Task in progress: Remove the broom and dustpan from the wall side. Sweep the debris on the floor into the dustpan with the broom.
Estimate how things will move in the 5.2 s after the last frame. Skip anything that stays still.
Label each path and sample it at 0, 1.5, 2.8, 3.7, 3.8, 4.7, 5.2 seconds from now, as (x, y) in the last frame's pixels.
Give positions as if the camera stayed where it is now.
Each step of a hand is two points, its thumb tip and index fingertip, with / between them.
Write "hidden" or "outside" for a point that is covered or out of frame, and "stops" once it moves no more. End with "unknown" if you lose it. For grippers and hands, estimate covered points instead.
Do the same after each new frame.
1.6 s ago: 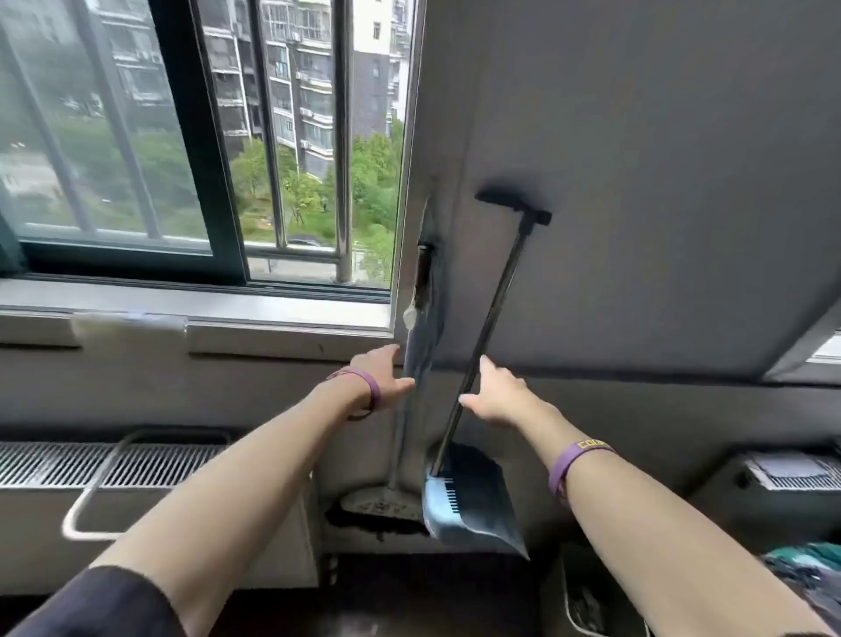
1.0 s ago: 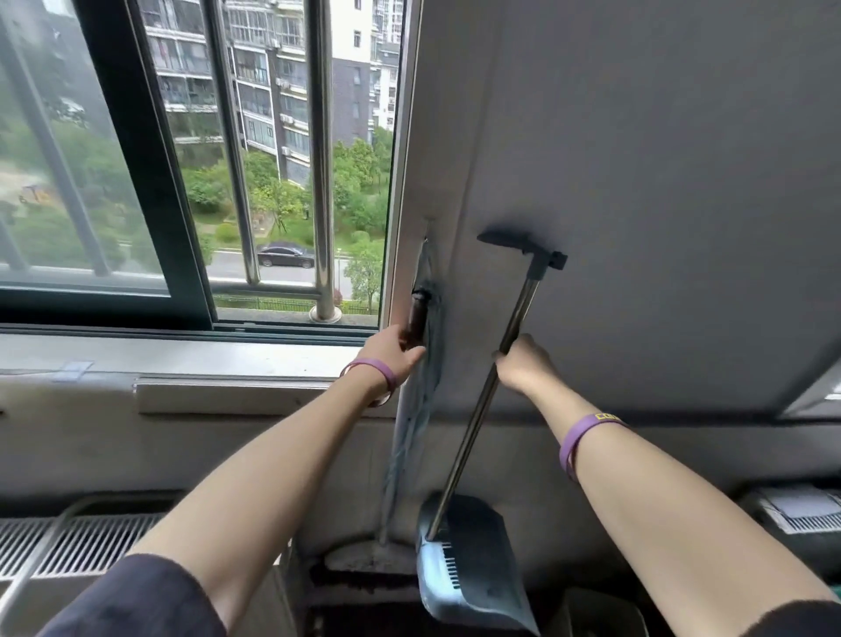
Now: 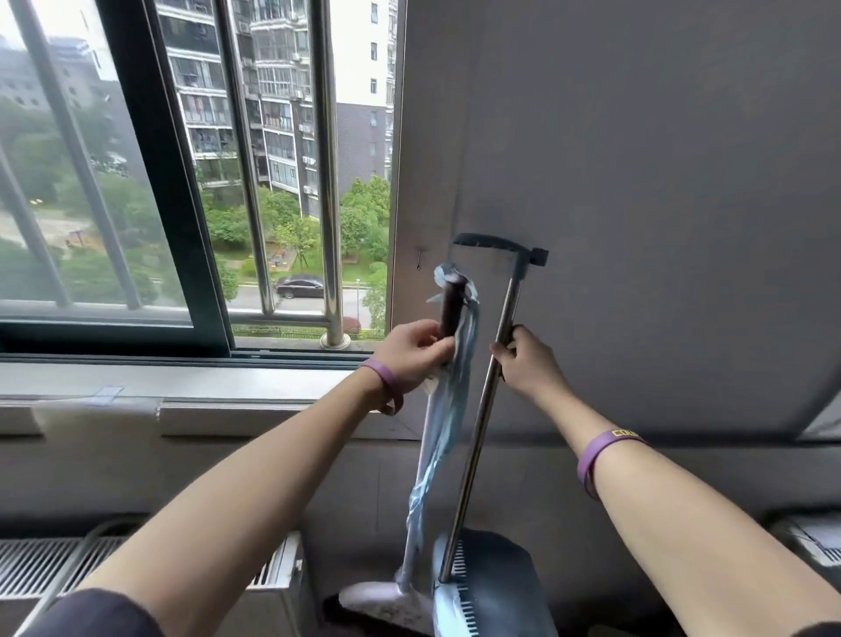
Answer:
light blue broom with ribbon: (423, 479) outside outside outside outside outside outside
blue long-handled dustpan: (484, 584) outside outside outside outside outside outside
left hand: (454, 340)/(455, 346) (458, 603)/(458, 595) outside outside outside outside outside
right hand: (491, 343)/(499, 348) (455, 631)/outside outside outside outside outside outside

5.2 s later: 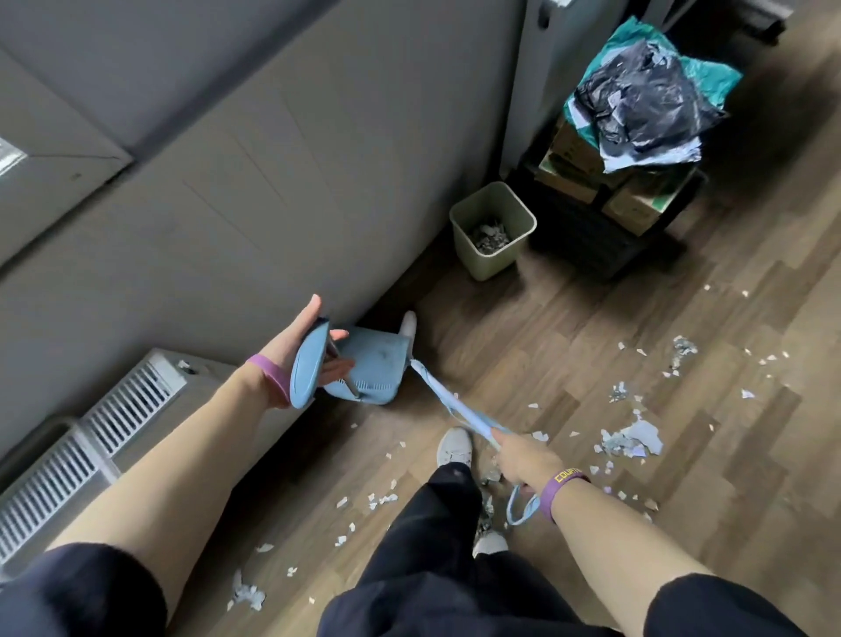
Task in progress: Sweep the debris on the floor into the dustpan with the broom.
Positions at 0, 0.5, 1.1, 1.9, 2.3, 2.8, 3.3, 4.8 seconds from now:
light blue broom with ribbon: (436, 387) (541, 485) (640, 596) (300, 594) (336, 600) outside outside outside
blue long-handled dustpan: (365, 364) (440, 477) (431, 593) outside outside (404, 631) (662, 567) (735, 347)
left hand: (327, 299)/(350, 338) (387, 452)/(389, 454) (396, 558)/(405, 560) outside outside (408, 598)/(403, 587) (619, 513)/(624, 518) (734, 316)/(736, 318)
right hand: (509, 455)/(492, 432) (634, 590)/(621, 563) outside outside/(381, 620) outside outside outside outside

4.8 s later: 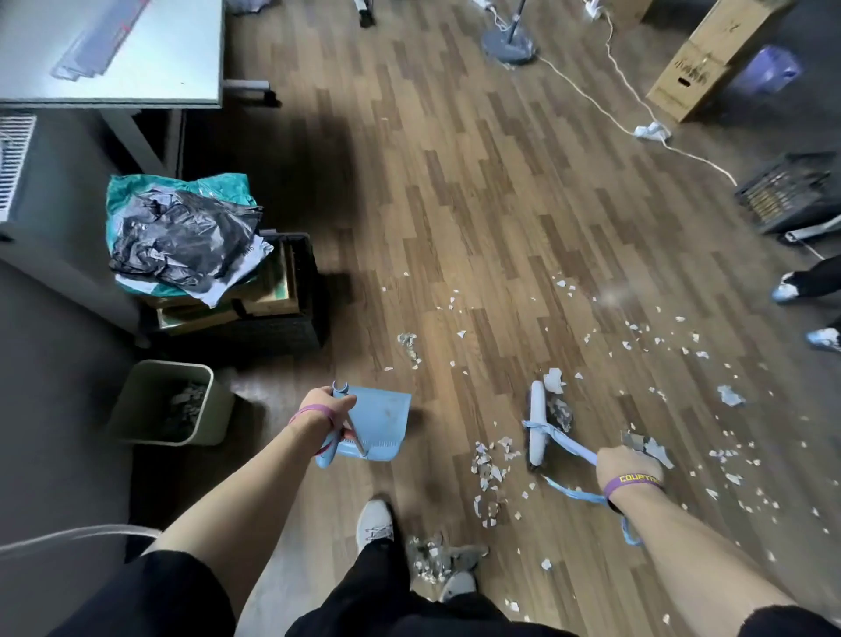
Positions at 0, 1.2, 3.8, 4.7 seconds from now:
light blue broom with ribbon: (549, 429) (420, 324) (607, 239) (622, 172)
blue long-handled dustpan: (371, 422) (356, 363) (503, 180) (581, 139)
left hand: (351, 402)/(354, 402) (339, 341)/(334, 347) (497, 163)/(495, 167) (575, 133)/(574, 132)
right hand: (618, 463)/(606, 461) (505, 335)/(494, 336) (625, 261)/(634, 267) (657, 202)/(651, 208)

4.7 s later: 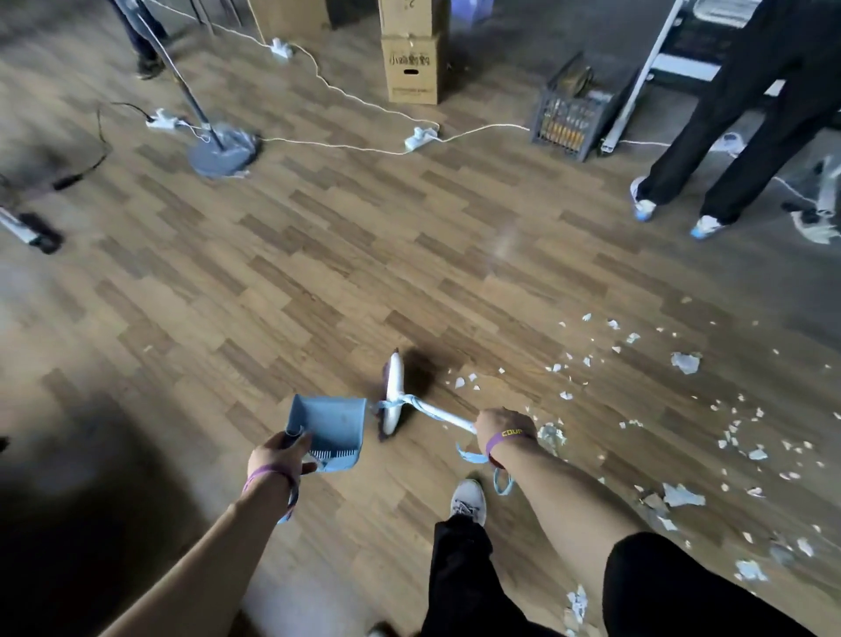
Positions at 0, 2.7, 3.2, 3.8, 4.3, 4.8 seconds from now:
light blue broom with ribbon: (415, 403) hidden (663, 330) (617, 239) (804, 336) outside
blue long-handled dustpan: (326, 431) hidden (596, 295) (573, 218) (699, 275) (788, 276)

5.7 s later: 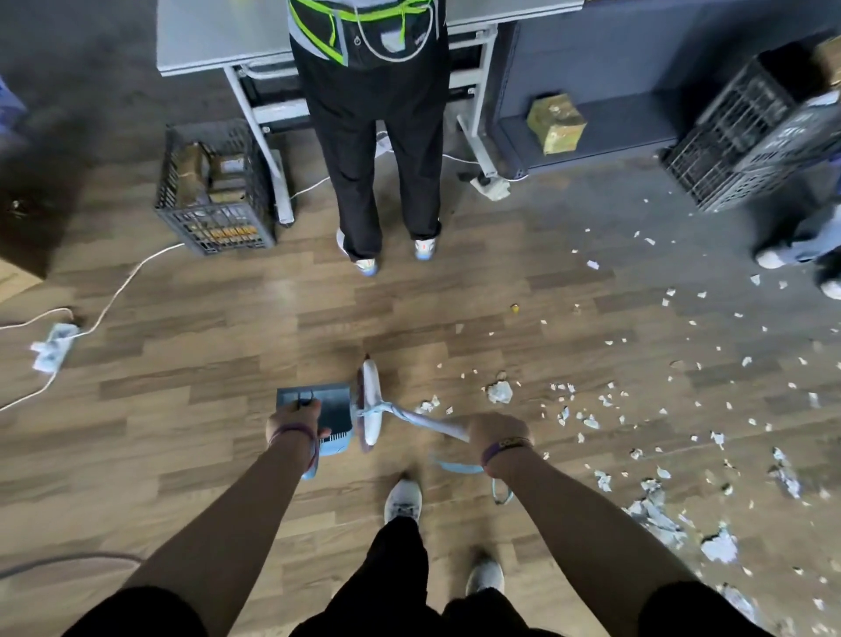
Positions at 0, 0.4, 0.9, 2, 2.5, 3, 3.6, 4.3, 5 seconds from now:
light blue broom with ribbon: (393, 410) (519, 411) (641, 457) (538, 269) (726, 293) outside (723, 153) (695, 151) (829, 244)
blue long-handled dustpan: (326, 415) (412, 386) (490, 374) (474, 285) (629, 253) (723, 250) (653, 153) (652, 121) (758, 168)
left hand: (314, 400)/(318, 409) (403, 373)/(401, 375) (480, 369)/(478, 371) (460, 269)/(458, 275) (623, 234)/(608, 243) (717, 231)/(705, 236) (649, 136)/(644, 144) (651, 111)/(645, 115) (746, 155)/(743, 156)
right hand: (480, 428)/(476, 425) (614, 482)/(615, 475) (702, 520)/(697, 513) (592, 297)/(586, 299) (799, 351)/(791, 352) outside (769, 192)/(763, 196) (743, 189)/(734, 200) outside

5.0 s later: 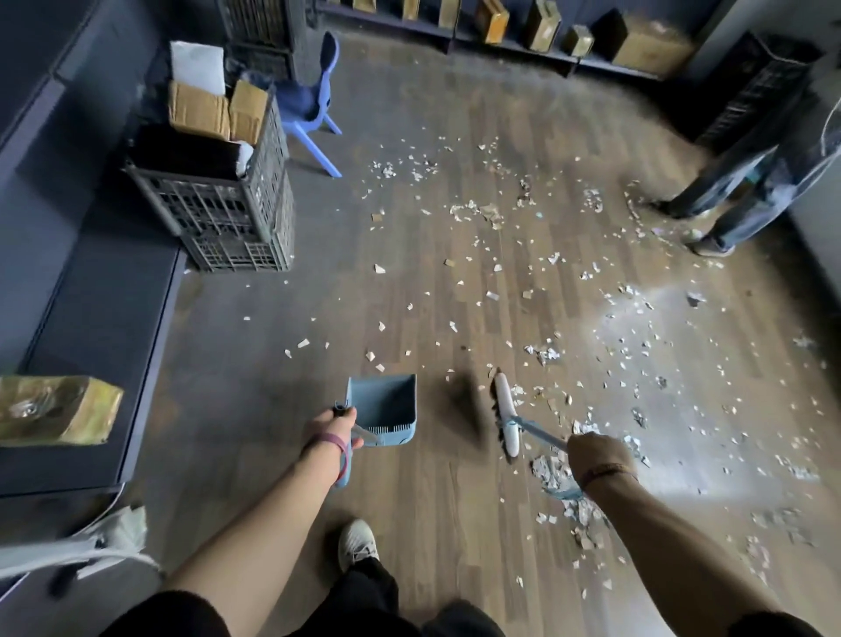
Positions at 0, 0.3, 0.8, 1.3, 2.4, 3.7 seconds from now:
light blue broom with ribbon: (519, 422) (430, 396) (302, 326) (337, 257) (490, 222) (247, 194)
blue long-handled dustpan: (381, 408) (343, 421) (247, 359) (290, 273) (423, 232) (201, 221)
left hand: (356, 410)/(353, 411) (321, 408)/(324, 414) (229, 368)/(239, 374) (290, 281)/(288, 286) (407, 220)/(411, 223) (187, 222)/(194, 229)
right hand: (582, 443)/(576, 442) (510, 410)/(508, 404) (367, 328)/(364, 328) (402, 263)/(400, 269) (540, 234)/(534, 241) (315, 194)/(316, 201)

